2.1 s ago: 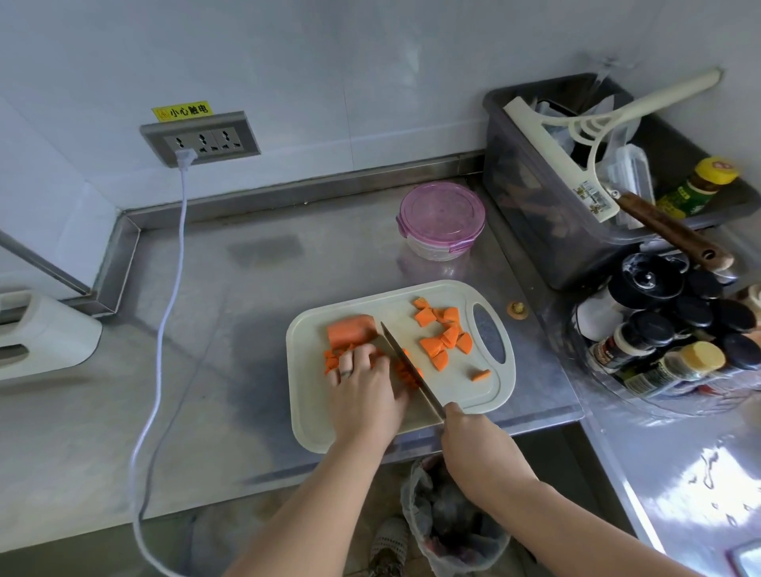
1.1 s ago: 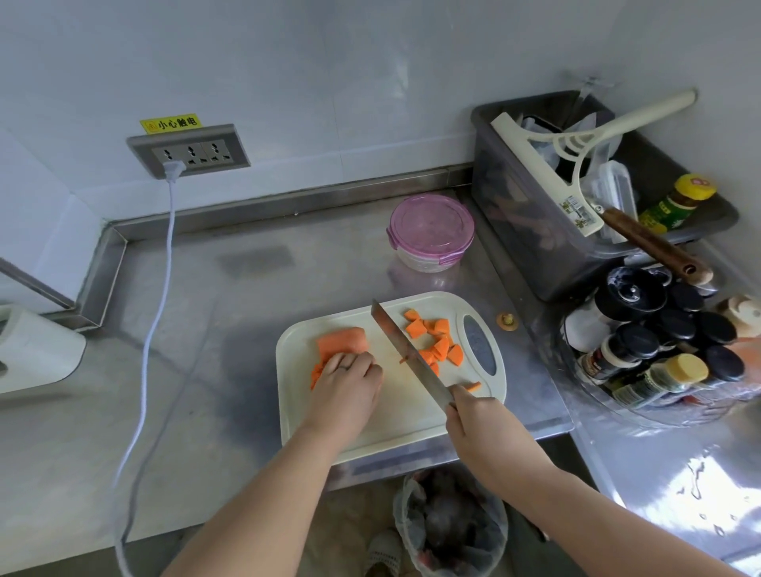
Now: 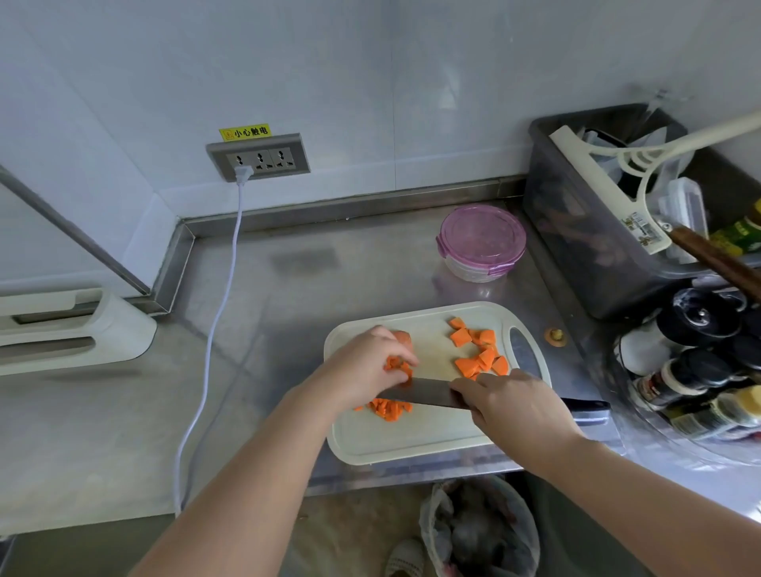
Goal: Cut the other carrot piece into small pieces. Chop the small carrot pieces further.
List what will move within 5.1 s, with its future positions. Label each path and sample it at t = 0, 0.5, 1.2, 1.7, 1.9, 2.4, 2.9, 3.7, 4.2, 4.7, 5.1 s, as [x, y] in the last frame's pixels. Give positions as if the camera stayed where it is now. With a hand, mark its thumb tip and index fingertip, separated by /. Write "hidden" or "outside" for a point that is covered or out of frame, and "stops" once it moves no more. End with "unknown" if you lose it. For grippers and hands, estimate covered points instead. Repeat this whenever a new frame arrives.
kitchen knife: [446, 394] [455, 384] [540, 345] [529, 345] [536, 345] [542, 347] [515, 344] [521, 346] [542, 337] [546, 345] [523, 346]
pile of diced carrot: [389, 404] [382, 379] stops
stack of carrot slices: [467, 368] [467, 368] [470, 365] [447, 403] [447, 403] [447, 404] [444, 396] [449, 402] stops
left hand: [404, 369]/[417, 358] [375, 329]/[387, 322] [471, 365]/[469, 356] [453, 376]/[449, 369] [484, 351]/[475, 339] [480, 348]/[484, 346] [444, 385]/[442, 386] [449, 401]/[456, 386] [492, 356]/[497, 341] [480, 349]/[486, 341] [442, 372]/[448, 359]
right hand: [468, 385]/[446, 371] [505, 418]/[488, 397] [557, 366]/[569, 388] [543, 366]/[543, 382] [551, 364]/[558, 384] [557, 364]/[567, 387] [530, 361]/[535, 383] [538, 364]/[542, 386] [553, 355]/[566, 382] [560, 364]/[579, 389] [535, 363]/[550, 391]

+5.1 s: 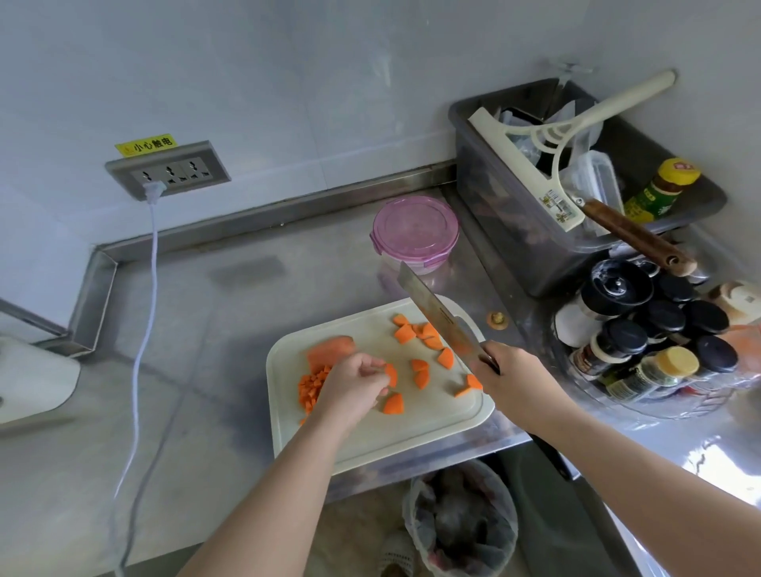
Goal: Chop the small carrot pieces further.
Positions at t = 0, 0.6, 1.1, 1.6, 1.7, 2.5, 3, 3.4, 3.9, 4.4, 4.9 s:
kitchen knife: [457, 338] [440, 351] [440, 353] [419, 386] [417, 387] [409, 385] [422, 388] [417, 393] [401, 386] [406, 385] [410, 381]
stack of carrot slices: [392, 404] [392, 405] [391, 404] [388, 387] [387, 386] [387, 384] [393, 384] [398, 394] [392, 391] [394, 388] [397, 385]
left hand: [384, 375]/[389, 361] [386, 397]/[384, 395] [397, 406]/[389, 377] [390, 385]/[383, 372] [389, 385]/[383, 369] [391, 382]/[386, 376] [388, 375]/[385, 364] [391, 384]/[386, 380] [379, 387]/[382, 386] [377, 389]/[376, 378] [385, 381]/[382, 371]
right hand: [470, 354]/[486, 379] [457, 367]/[452, 377] [459, 374]/[455, 388] [441, 406]/[444, 423] [435, 405]/[433, 412] [434, 403]/[436, 413] [445, 411]/[447, 427] [433, 415]/[430, 422] [420, 405]/[417, 405] [423, 404]/[421, 408] [426, 404]/[423, 405]

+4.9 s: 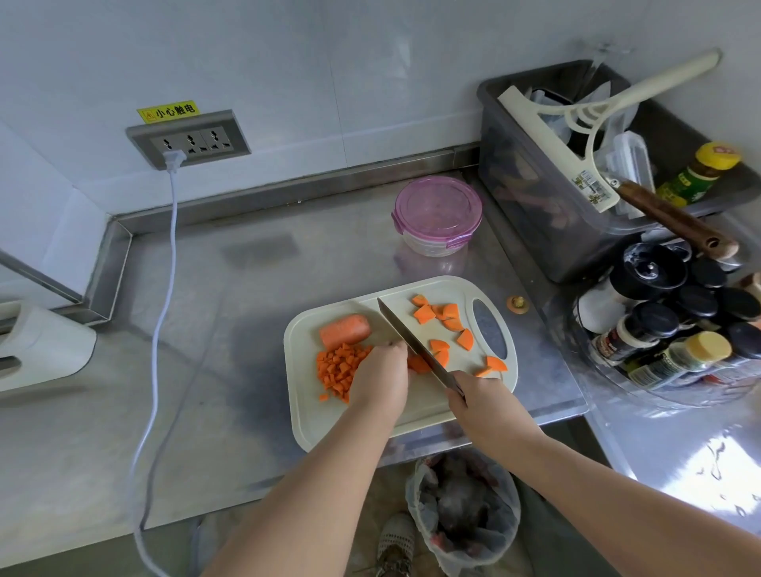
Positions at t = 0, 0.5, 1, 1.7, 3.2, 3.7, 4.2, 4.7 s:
kitchen knife: [430, 360] [435, 349] [426, 362] [426, 364] [424, 368] [421, 370] [422, 353] [458, 352]
left hand: [405, 360]/[401, 350] [402, 352]/[401, 347] [406, 360]/[410, 363] [410, 362]/[410, 364] [406, 365]/[410, 366] [403, 368]/[405, 371] [363, 340]/[372, 345] [330, 292]/[335, 284]
right hand: [447, 383]/[443, 385] [459, 374]/[461, 389] [458, 390]/[455, 394] [470, 419]/[455, 384] [455, 396]/[452, 399] [459, 416]/[445, 390] [468, 383]/[456, 370] [491, 373]/[479, 359]

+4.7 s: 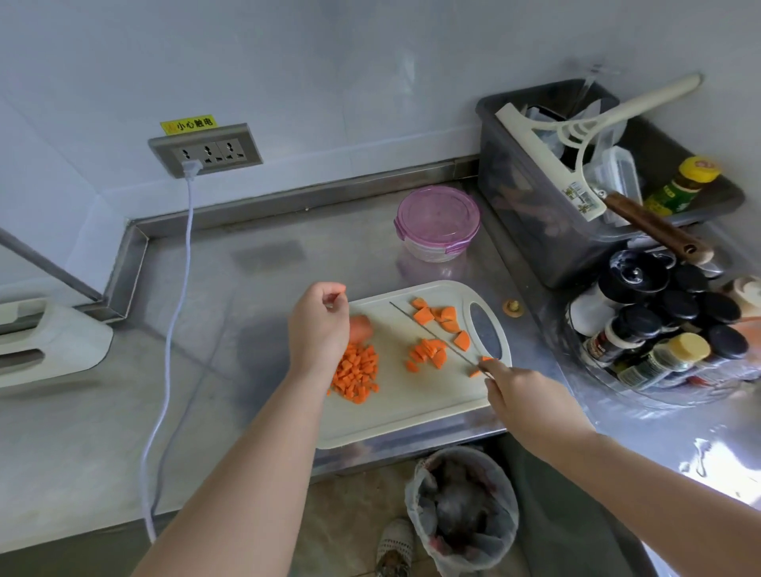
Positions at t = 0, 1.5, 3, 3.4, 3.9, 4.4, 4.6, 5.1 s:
kitchen knife: [455, 351] [437, 356] [426, 363] [425, 364] [420, 360] [437, 345] [448, 334] [443, 338]
stack of carrot slices: [419, 355] [405, 348] [403, 352] [401, 353] [402, 349] [403, 345] [416, 351] [415, 364]
left hand: [336, 292]/[341, 285] [409, 352]/[392, 334] [407, 353]/[383, 340] [406, 350]/[383, 341] [406, 350]/[382, 342] [406, 350]/[396, 324] [420, 341]/[418, 337] [418, 363]/[427, 344]
right hand: [486, 370]/[475, 358] [458, 378]/[459, 394] [447, 384]/[442, 385] [452, 408]/[445, 376] [453, 389]/[451, 383] [464, 364]/[463, 376] [476, 357]/[472, 368] [470, 360]/[473, 377]

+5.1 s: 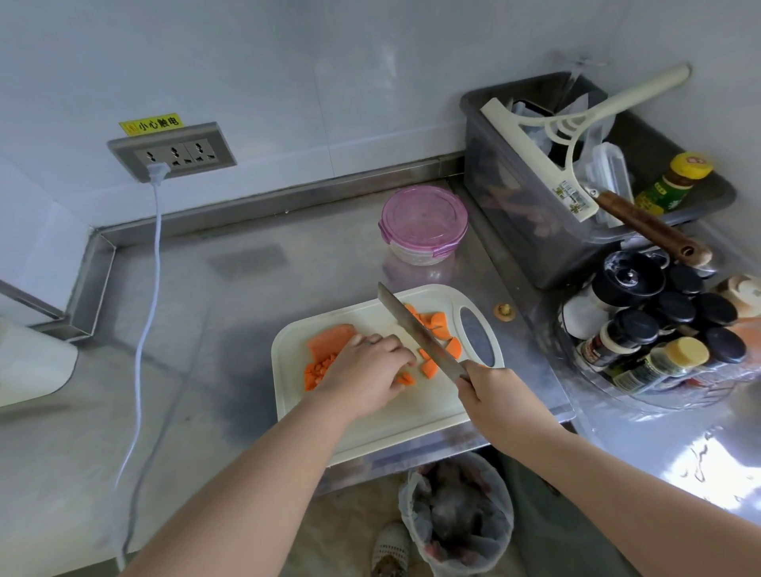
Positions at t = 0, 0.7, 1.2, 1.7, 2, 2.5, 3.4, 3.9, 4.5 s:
kitchen knife: [433, 349] [425, 371] [416, 379] [416, 372] [408, 384] [405, 387] [425, 357] [453, 323] [477, 311]
stack of carrot slices: [404, 377] [391, 373] [388, 371] [385, 373] [385, 374] [382, 374] [391, 369] [363, 408] [363, 408]
left hand: [407, 375]/[416, 354] [398, 366]/[386, 352] [391, 365]/[378, 358] [393, 367]/[377, 362] [386, 370]/[377, 358] [385, 370]/[376, 360] [391, 358]/[392, 353] [392, 337]/[393, 339] [409, 320]/[411, 311]
right hand: [462, 372]/[465, 390] [454, 394]/[456, 414] [445, 408]/[439, 403] [442, 400]/[442, 412] [438, 426]/[428, 413] [434, 430]/[426, 415] [450, 382]/[451, 396] [475, 348]/[486, 371] [499, 331]/[508, 356]

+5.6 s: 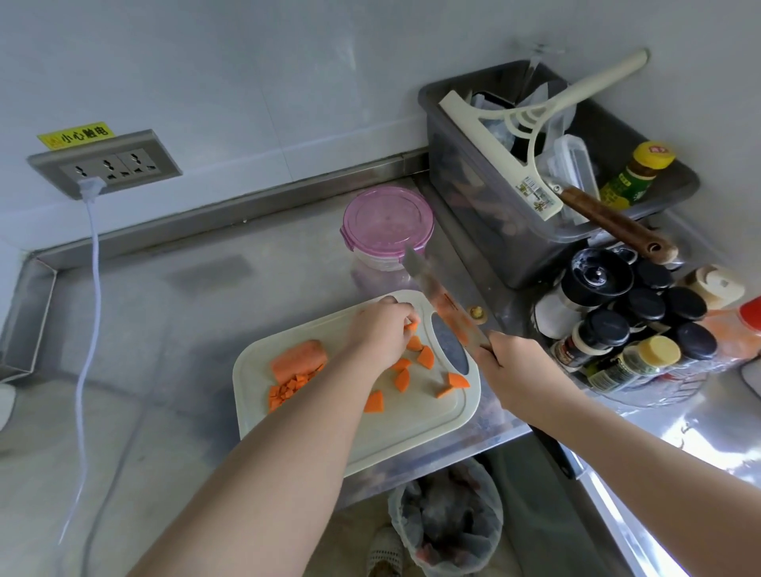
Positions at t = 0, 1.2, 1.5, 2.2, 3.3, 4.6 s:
kitchen knife: [458, 321] [448, 329] [455, 325] [444, 343] [402, 400] [385, 382]
stack of carrot slices: [375, 402] [375, 402] [375, 402] [378, 397] [380, 391] [373, 379]
left hand: [407, 321]/[415, 313] [366, 343]/[369, 330] [382, 327]/[366, 315] [372, 388]/[372, 388] [379, 389]/[366, 373] [370, 379]/[367, 379]
right hand: [477, 340]/[495, 370] [476, 352]/[489, 379] [480, 348]/[493, 376] [466, 363]/[479, 390] [419, 420]/[417, 432] [418, 414]/[413, 405]

